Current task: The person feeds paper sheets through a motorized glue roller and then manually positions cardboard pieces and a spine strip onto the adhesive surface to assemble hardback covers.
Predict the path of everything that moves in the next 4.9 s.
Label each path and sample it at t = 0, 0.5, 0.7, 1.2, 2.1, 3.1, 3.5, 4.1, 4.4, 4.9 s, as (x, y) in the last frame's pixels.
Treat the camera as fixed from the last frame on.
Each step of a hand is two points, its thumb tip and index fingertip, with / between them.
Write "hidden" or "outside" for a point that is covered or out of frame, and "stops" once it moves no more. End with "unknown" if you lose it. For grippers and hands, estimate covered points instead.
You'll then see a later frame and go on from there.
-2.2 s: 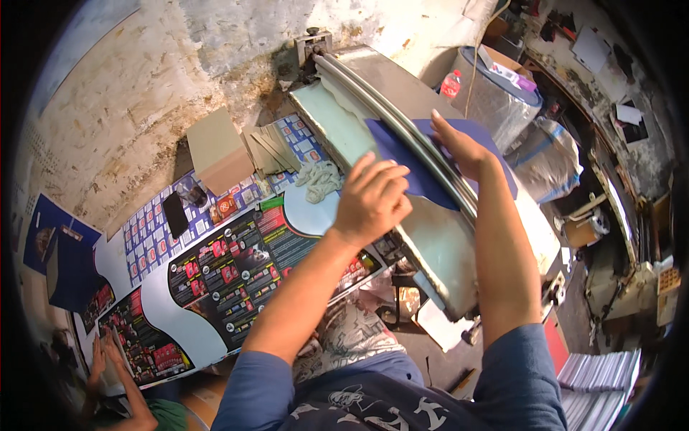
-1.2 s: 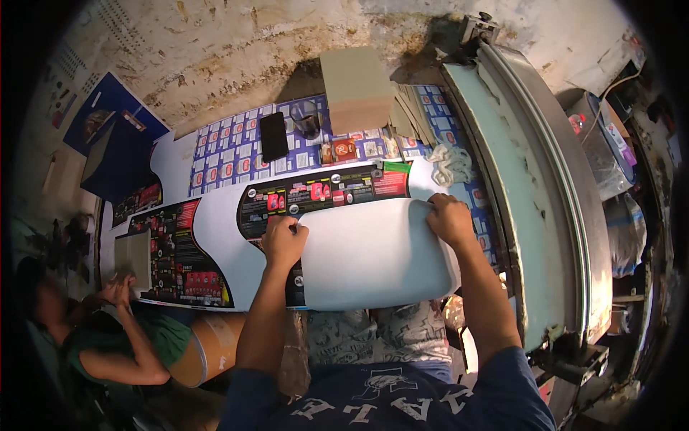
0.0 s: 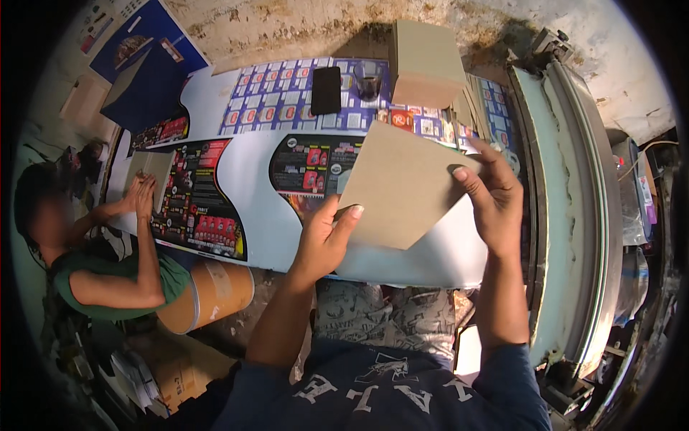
grey cardboard panel: (401, 185) (385, 219) (378, 228) (375, 225) stops
narrow cardboard spine strip: hidden hidden hidden hidden hidden hidden hidden (462, 93) (475, 104) (450, 232)
left hand: (352, 207)/(354, 190) (348, 232)/(342, 207) (344, 262)/(341, 212) (336, 259)/(344, 214) (335, 255)/(343, 214) (328, 250)/(338, 210) (366, 245)/(367, 210) (351, 264)/(349, 242) (354, 256)/(352, 233) (434, 260)/(428, 254)
right hand: (455, 173)/(459, 146) (419, 247)/(423, 224) (415, 250)/(420, 230) (413, 246)/(418, 227) (413, 242)/(417, 227) (406, 239)/(410, 228) (408, 233)/(411, 227) (454, 110)/(464, 110) (486, 110)/(488, 113) (468, 186)/(465, 180)

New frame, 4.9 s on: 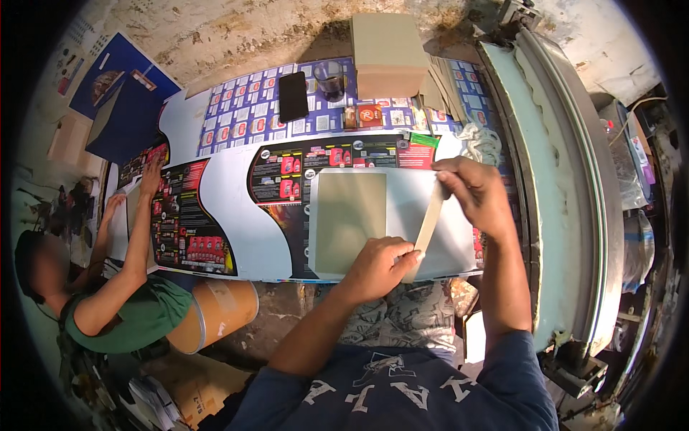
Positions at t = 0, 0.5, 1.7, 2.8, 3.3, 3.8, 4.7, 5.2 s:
narrow cardboard spine strip: (428, 224) (397, 220) (398, 224) (391, 223) (397, 229) stops
left hand: (417, 254)/(411, 248) (394, 245)/(390, 240) (389, 243)/(378, 213) (395, 268)/(387, 221) unknown
right hand: (440, 173)/(437, 167) (401, 188)/(403, 162) (403, 193)/(405, 173) (399, 190)/(399, 175) (397, 188)/(397, 174) (402, 247)/(396, 204) (403, 239)/(402, 201) (463, 265)/(480, 246)

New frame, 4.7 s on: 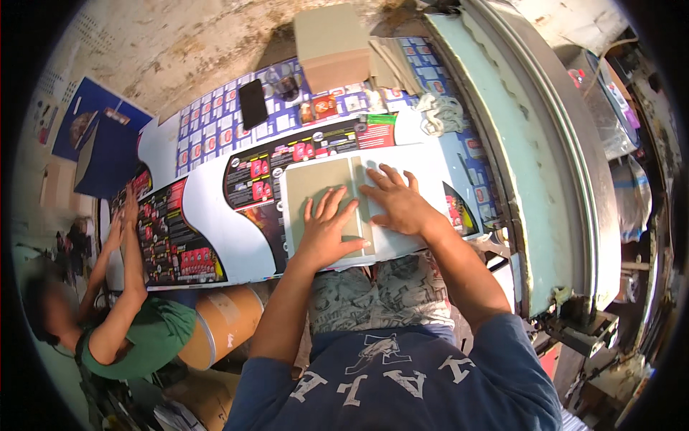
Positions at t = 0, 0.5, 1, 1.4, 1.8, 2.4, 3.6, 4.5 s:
grey cardboard panel: (328, 30) (328, 30) (333, 30) (349, 49) (394, 183) (404, 200) (403, 201) (398, 195)
left hand: (363, 246)/(354, 204) (408, 205)/(405, 182) (339, 72)/(329, 50) (324, 46)/(317, 41) (365, 159)/(342, 127) (374, 250)/(368, 200) (371, 249)/(367, 198) (371, 241)/(364, 193)
right hand: (378, 219)/(371, 182) (445, 236)/(460, 213) (456, 247)/(471, 226) (465, 235)/(470, 218) (435, 188)/(438, 163) (437, 200)/(440, 183) (434, 192)/(436, 180) (381, 192)/(378, 168)

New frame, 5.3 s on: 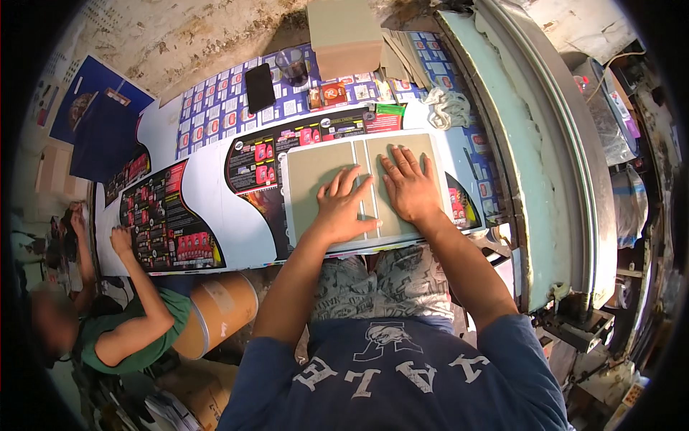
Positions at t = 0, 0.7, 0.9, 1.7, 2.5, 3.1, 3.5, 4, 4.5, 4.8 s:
blue cover sheet with white back: (371, 189) (377, 184) (348, 194) (269, 219) (189, 247) (189, 247) hidden hidden hidden hidden
grey cardboard panel: (324, 194) (331, 191) (297, 197) (248, 201) (185, 235) hidden hidden hidden hidden hidden
narrow cardboard spine strip: (366, 190) (363, 187) (325, 193) hidden hidden hidden hidden hidden hidden hidden
grey cardboard panel: (405, 184) (406, 182) (370, 193) (279, 229) (193, 254) hidden hidden hidden hidden hidden
blue cover sheet with white back: hidden hidden hidden hidden (464, 303) (644, 241) (586, 158) hidden hidden hidden
left hand: (374, 227)/(369, 179) (365, 228)/(358, 181) (322, 238)/(310, 193) (279, 235)/(276, 191) (308, 241)/(307, 203) (360, 226)/(355, 186) (328, 225)/(323, 193) (509, 182)/(508, 165) (560, 178)/(553, 179) (560, 177)/(552, 179)
right hand: (387, 179)/(384, 155) (389, 217)/(388, 188) (441, 278)/(443, 270) (451, 317)/(462, 314) (482, 309)/(486, 311) (659, 222)/(660, 212) (585, 137)/(586, 139) unknown

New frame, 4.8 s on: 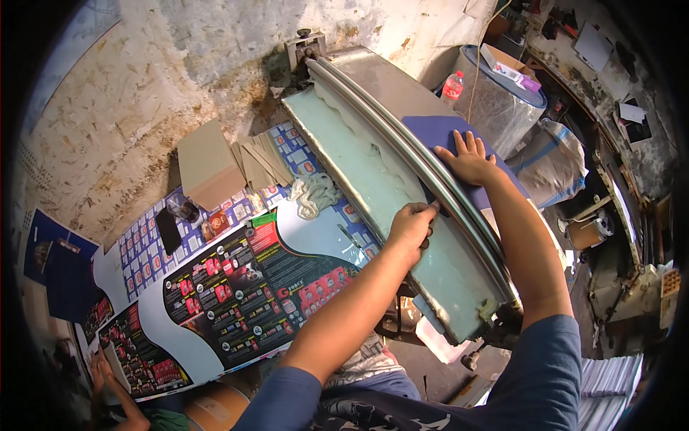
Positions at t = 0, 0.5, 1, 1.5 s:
blue cover sheet with white back: hidden hidden (447, 168) (302, 252)
left hand: (438, 203)/(432, 208) (435, 214)/(427, 201) (423, 212)/(428, 206) (252, 322)/(229, 303)

